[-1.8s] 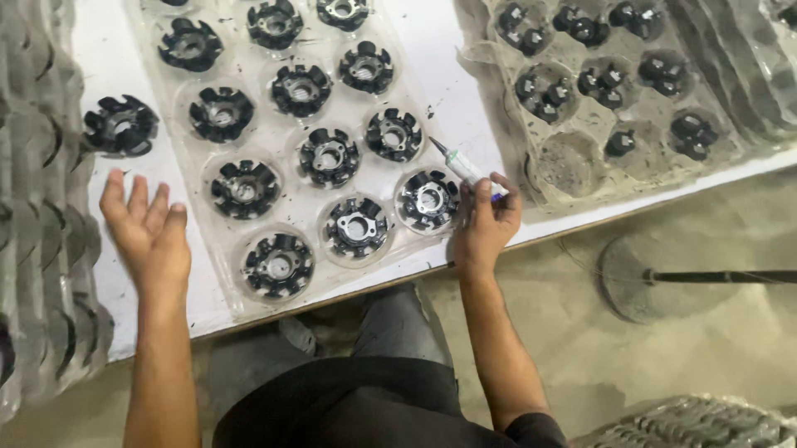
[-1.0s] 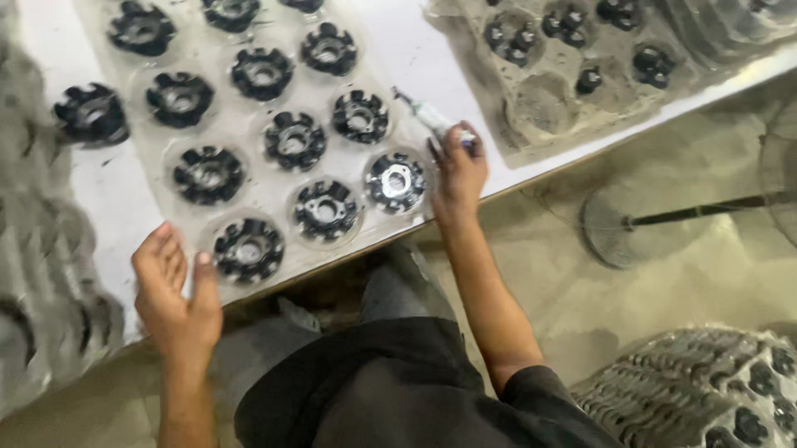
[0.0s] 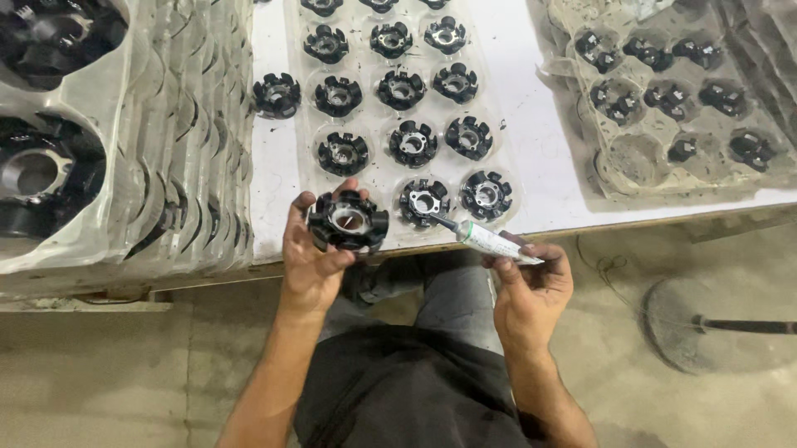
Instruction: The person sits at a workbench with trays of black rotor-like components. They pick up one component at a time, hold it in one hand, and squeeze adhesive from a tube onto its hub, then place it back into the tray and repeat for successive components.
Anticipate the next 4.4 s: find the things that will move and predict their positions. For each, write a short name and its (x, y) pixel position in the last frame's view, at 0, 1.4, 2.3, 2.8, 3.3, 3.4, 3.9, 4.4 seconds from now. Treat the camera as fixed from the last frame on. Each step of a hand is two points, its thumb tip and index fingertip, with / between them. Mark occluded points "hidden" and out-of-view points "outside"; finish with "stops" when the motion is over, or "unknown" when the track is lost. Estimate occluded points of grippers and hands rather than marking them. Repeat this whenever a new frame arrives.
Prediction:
blue and white adhesive tube: (487, 241) (468, 272) (474, 269) (471, 268) (505, 255) (513, 257) (504, 243) (480, 264)
black rotor with metal hub: (349, 223) (392, 185) (390, 208) (389, 213) (360, 220) (362, 221) (352, 221) (352, 221)
black rotor with metal hub: (342, 153) (342, 153) (342, 153) (342, 153) (342, 153) (342, 153) (346, 159) (373, 190)
left hand: (346, 256)/(321, 195) (381, 193)/(405, 175) (347, 198)/(383, 176) (346, 197)/(385, 181) (355, 201)/(359, 197) (352, 212)/(363, 198) (358, 173)/(339, 164) (357, 203)/(366, 147)
right hand: (504, 260)/(528, 252) (480, 296)/(496, 298) (484, 289)/(504, 296) (490, 288)/(502, 292) (527, 270)/(552, 276) (536, 271)/(560, 273) (521, 262)/(543, 254) (490, 283)/(527, 287)

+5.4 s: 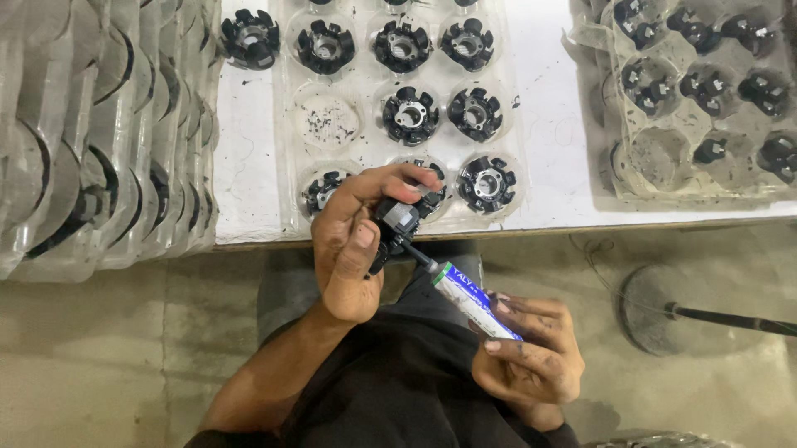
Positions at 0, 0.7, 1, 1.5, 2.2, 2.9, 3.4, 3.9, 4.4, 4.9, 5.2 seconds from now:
blue and white adhesive tube: (468, 300) (485, 296) (470, 293) (476, 289) (511, 269) (528, 250) (494, 278) (487, 302) (486, 302) (487, 300) (496, 284)
black rotor with metal hub: (392, 227) (385, 222) (386, 226) (388, 225) (332, 120) (324, 116) stops
black rotor with metal hub: (410, 116) (410, 116) (410, 116) (410, 116) (410, 116) (420, 148) (350, 145) (421, 217) (424, 216) (408, 214) (399, 211)
left hand: (368, 227)/(408, 201) (318, 200)/(373, 175) (330, 200)/(382, 185) (335, 193)/(385, 184) (324, 92)/(333, 83) (416, 178)/(406, 151) (297, 163)/(331, 73) (393, 238)/(428, 206) (396, 225)/(432, 199) (361, 207)/(398, 179) (343, 201)/(384, 162)
right hand: (482, 322)/(499, 335) (492, 310)/(514, 337) (480, 319)/(501, 337) (491, 302)/(514, 326) (529, 286)/(559, 302) (540, 272)/(571, 273) (509, 288)/(547, 303) (494, 319)/(524, 342) (502, 317)/(518, 346) (499, 322)/(521, 341) (506, 292)/(536, 321)

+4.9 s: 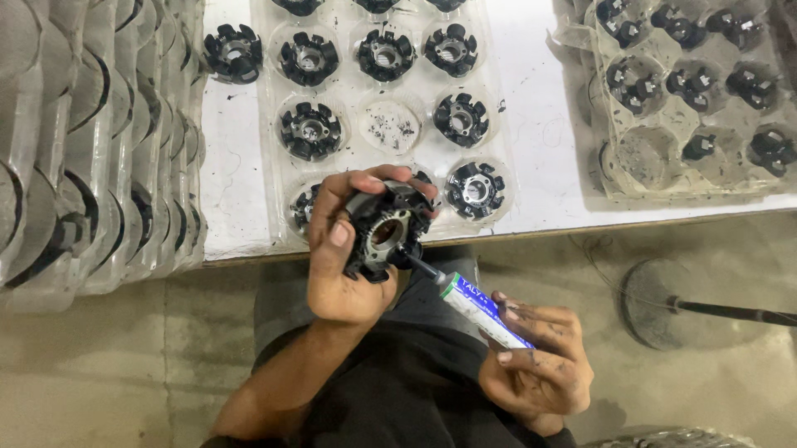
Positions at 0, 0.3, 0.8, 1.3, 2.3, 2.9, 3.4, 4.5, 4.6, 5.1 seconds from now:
blue and white adhesive tube: (477, 309) (485, 292) (477, 283) (480, 270) (494, 267) (538, 248) (513, 277) (491, 315) (492, 315) (501, 312)
black rotor with metal hub: (387, 230) (382, 226) (387, 222) (383, 210) (393, 121) stops
black rotor with metal hub: (407, 191) (407, 191) (407, 191) (406, 192) (404, 193) (411, 221) (395, 212) (433, 239) (429, 238) (410, 240)
left hand: (342, 225)/(380, 195) (327, 217)/(367, 176) (338, 203)/(380, 180) (332, 186)/(377, 170) (429, 227)/(402, 207) (415, 255)/(403, 229) (350, 233)/(387, 174) (413, 245)/(443, 217) (408, 243)/(438, 216) (354, 230)/(399, 192)
right hand: (490, 330)/(512, 349) (496, 300)/(525, 328) (491, 292)/(518, 320) (492, 282)/(519, 306) (488, 288)/(508, 305) (553, 268)/(573, 263) (522, 296)/(557, 300) (501, 340)/(522, 353) (506, 340)/(524, 353) (518, 329)/(538, 351)

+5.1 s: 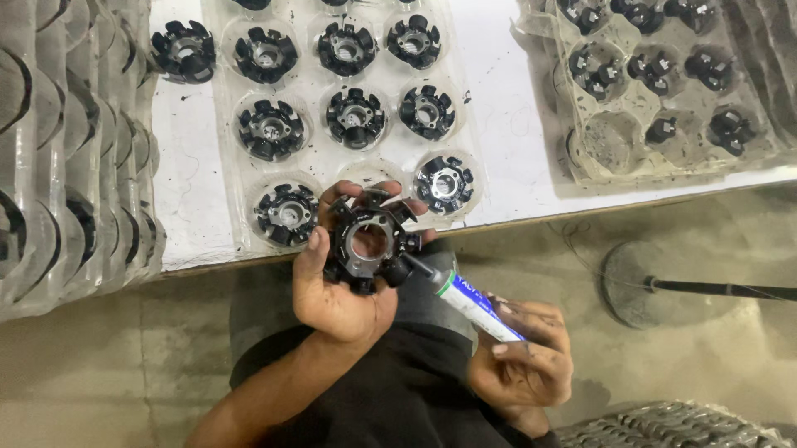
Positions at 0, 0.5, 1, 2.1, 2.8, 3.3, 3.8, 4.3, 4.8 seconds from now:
blue and white adhesive tube: (472, 306) (471, 311) (464, 303) (579, 289) (470, 260) (458, 293) (457, 298) (459, 301) (471, 292)
black rotor with metal hub: (370, 240) (375, 244) (372, 240) (368, 186) stops
black rotor with metal hub: (443, 184) (443, 184) (443, 184) (455, 189) (357, 182) (383, 220) (391, 221) (387, 221) (376, 225)
left hand: (312, 233)/(358, 191) (319, 227)/(371, 198) (317, 217)/(370, 198) (482, 211)/(453, 184) (307, 202)/(343, 137) (352, 222)/(383, 191) (375, 235)/(403, 208) (368, 225)/(396, 202) (318, 211)/(365, 179)
right hand: (490, 321)/(508, 343) (486, 324)/(506, 345) (474, 310)/(495, 335) (594, 308)/(607, 319) (475, 284)/(509, 292) (461, 298)/(491, 325) (466, 325)/(485, 335) (471, 326)/(488, 335) (481, 302)/(503, 327)

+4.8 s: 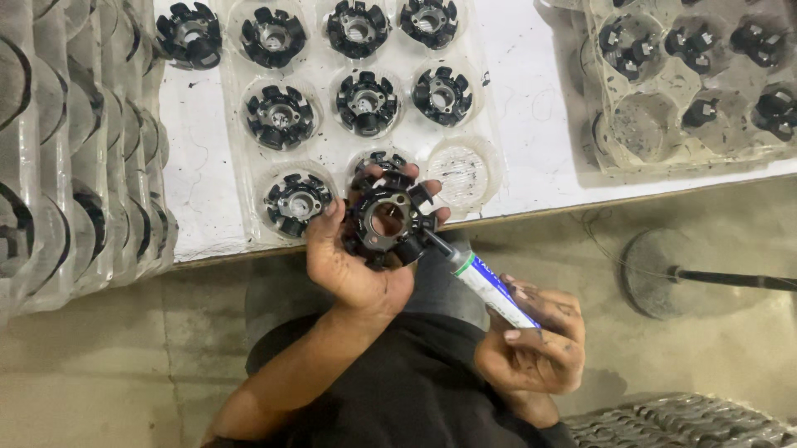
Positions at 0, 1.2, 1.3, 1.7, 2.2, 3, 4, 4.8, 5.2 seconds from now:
blue and white adhesive tube: (488, 287) (570, 268) (575, 270) (582, 275) (571, 250) (483, 246) (467, 276) stops
black rotor with metal hub: (389, 219) (438, 164) (455, 159) (459, 174) stops
black rotor with metal hub: (442, 95) (442, 95) (442, 95) (448, 92) (483, 157) (343, 121) (385, 200) (387, 214) (377, 209)
left hand: (328, 203)/(378, 169) (413, 124)/(438, 121) (455, 129)/(461, 124) (464, 122)/(445, 110) (481, 173)/(463, 156) (282, 79)/(355, 94) (362, 188)/(397, 171) (374, 202)/(406, 182) (386, 212)/(395, 186)
right hand: (498, 299)/(522, 325) (575, 285)/(607, 311) (584, 289)/(614, 314) (592, 292)/(617, 315) (583, 271)/(606, 277) (496, 266)/(529, 261) (473, 281)/(501, 312) (479, 297)/(495, 321) (484, 298)/(494, 317)

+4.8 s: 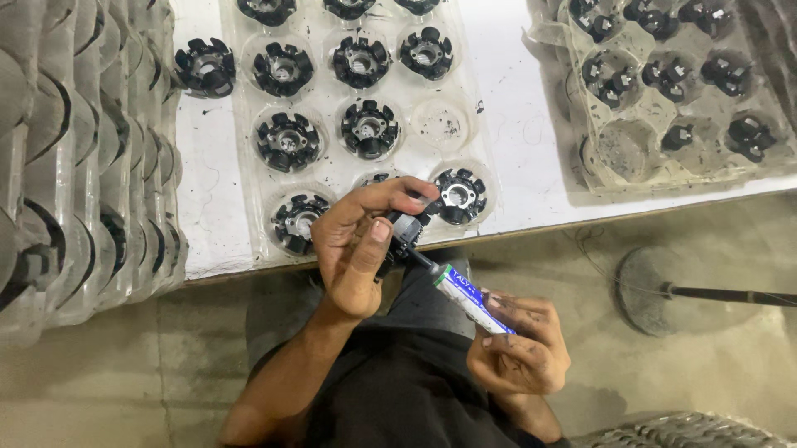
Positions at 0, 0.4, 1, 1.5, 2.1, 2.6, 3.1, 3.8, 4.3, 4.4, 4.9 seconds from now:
blue and white adhesive tube: (467, 299) (466, 296) (457, 289) (461, 287) (457, 291) (505, 276) (512, 284) (525, 276) (495, 296) (491, 301) (489, 304)
black rotor with metal hub: (398, 233) (390, 229) (367, 225) (358, 230) (361, 233) (391, 160) (440, 105) (439, 125) stops
black rotor with metal hub: (283, 68) (283, 68) (283, 68) (283, 68) (283, 68) (283, 68) (283, 68) (283, 68) (290, 71) (293, 73) (331, 108)
left hand: (384, 223)/(413, 204) (396, 231)/(402, 208) (323, 213)/(356, 177) (298, 210)/(347, 183) (308, 210)/(355, 186) (359, 130)/(385, 124) (443, 68)/(443, 68) (426, 132)/(434, 131) (293, 80)/(276, 67) (298, 78)/(282, 71) (321, 126)/(320, 134)
right hand: (480, 312)/(496, 334) (485, 313)/(495, 330) (481, 303)/(493, 322) (475, 298)/(493, 320) (473, 301)/(490, 327) (506, 290)/(544, 315) (517, 298)/(550, 321) (529, 293)/(565, 313) (500, 312)/(535, 330) (495, 318)/(529, 335) (494, 321)/(528, 331)

